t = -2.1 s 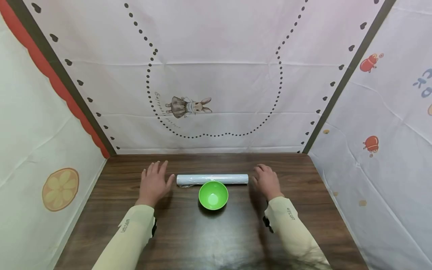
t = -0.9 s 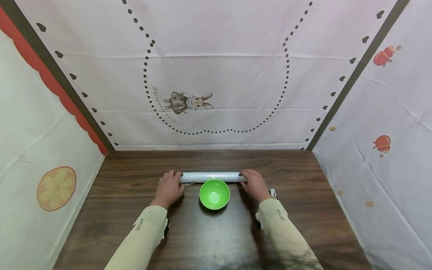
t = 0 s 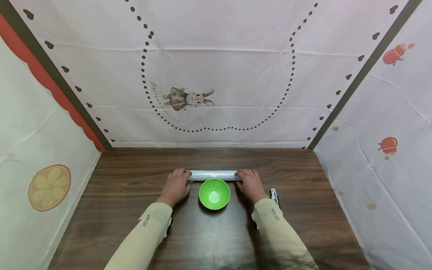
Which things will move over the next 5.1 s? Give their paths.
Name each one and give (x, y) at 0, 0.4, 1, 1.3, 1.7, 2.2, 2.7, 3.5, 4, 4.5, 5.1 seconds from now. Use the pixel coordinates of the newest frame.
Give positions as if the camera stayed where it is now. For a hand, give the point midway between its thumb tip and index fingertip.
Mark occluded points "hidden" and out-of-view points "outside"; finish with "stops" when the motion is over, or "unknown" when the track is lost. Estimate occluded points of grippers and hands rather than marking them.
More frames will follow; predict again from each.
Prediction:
left hand: (182, 178) (182, 177) (182, 175) (182, 175) (182, 175) (182, 174) (182, 174) (184, 175) (184, 171) (184, 167) (183, 162)
right hand: (228, 177) (227, 177) (228, 173) (229, 173) (229, 174) (230, 172) (231, 170) (231, 170) (231, 169) stops

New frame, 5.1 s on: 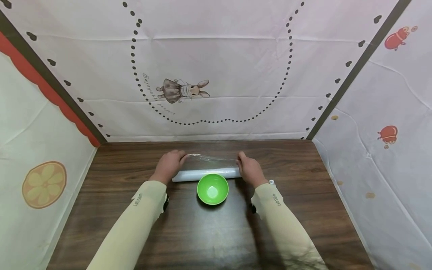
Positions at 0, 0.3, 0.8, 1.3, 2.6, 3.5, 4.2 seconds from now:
left hand: (180, 156) (179, 155) (178, 152) (178, 149) stops
right hand: (229, 160) (228, 158) (229, 157) (229, 154) (230, 150) stops

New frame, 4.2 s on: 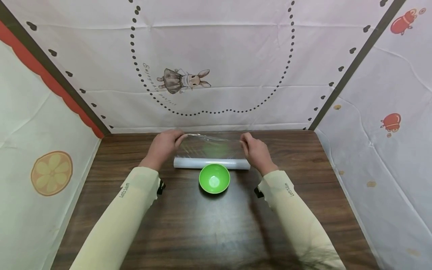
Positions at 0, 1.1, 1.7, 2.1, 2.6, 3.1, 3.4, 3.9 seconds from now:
left hand: (178, 138) (177, 134) (177, 131) (177, 129) (176, 128) (175, 127) (175, 128) (173, 139)
right hand: (233, 141) (233, 138) (234, 136) (234, 135) (235, 133) (235, 132) (236, 133) (237, 142)

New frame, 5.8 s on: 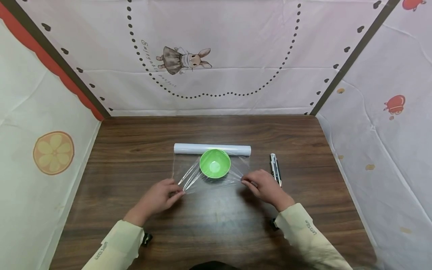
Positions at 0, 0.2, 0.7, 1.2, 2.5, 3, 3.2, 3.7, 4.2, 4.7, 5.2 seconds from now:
left hand: (175, 194) (176, 195) (179, 195) (180, 195) (169, 196) (181, 180) (187, 174) (195, 168) (196, 167) (185, 167) (185, 167)
right hand: (233, 181) (232, 184) (231, 184) (232, 187) (239, 190) (230, 177) (224, 173) (221, 167) (219, 165) (232, 165) (231, 161)

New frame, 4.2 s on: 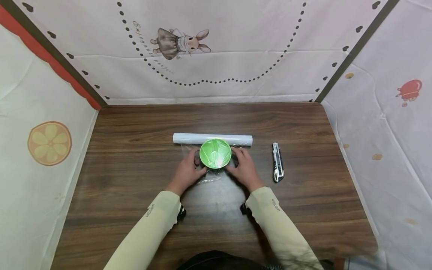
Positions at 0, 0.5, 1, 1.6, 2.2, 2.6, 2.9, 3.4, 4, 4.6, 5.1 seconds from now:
left hand: (196, 158) (184, 158) (184, 158) (185, 156) (188, 156) (183, 164) (189, 165) (194, 160) (193, 160) (196, 157) (198, 156)
right hand: (220, 156) (232, 156) (231, 152) (225, 150) (225, 150) (229, 162) (224, 161) (221, 158) (219, 161) (221, 150) (218, 150)

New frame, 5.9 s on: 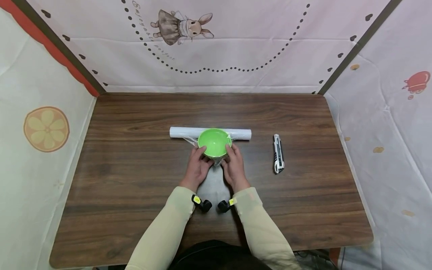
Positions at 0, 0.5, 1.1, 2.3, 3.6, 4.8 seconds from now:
green bowl: (215, 143) (212, 143) (212, 143) (214, 146) (211, 150) (208, 162)
left hand: (196, 144) (195, 143) (195, 144) (199, 151) (197, 153) (190, 162)
right hand: (218, 143) (211, 150) (212, 154) (214, 147) (213, 148) (213, 168)

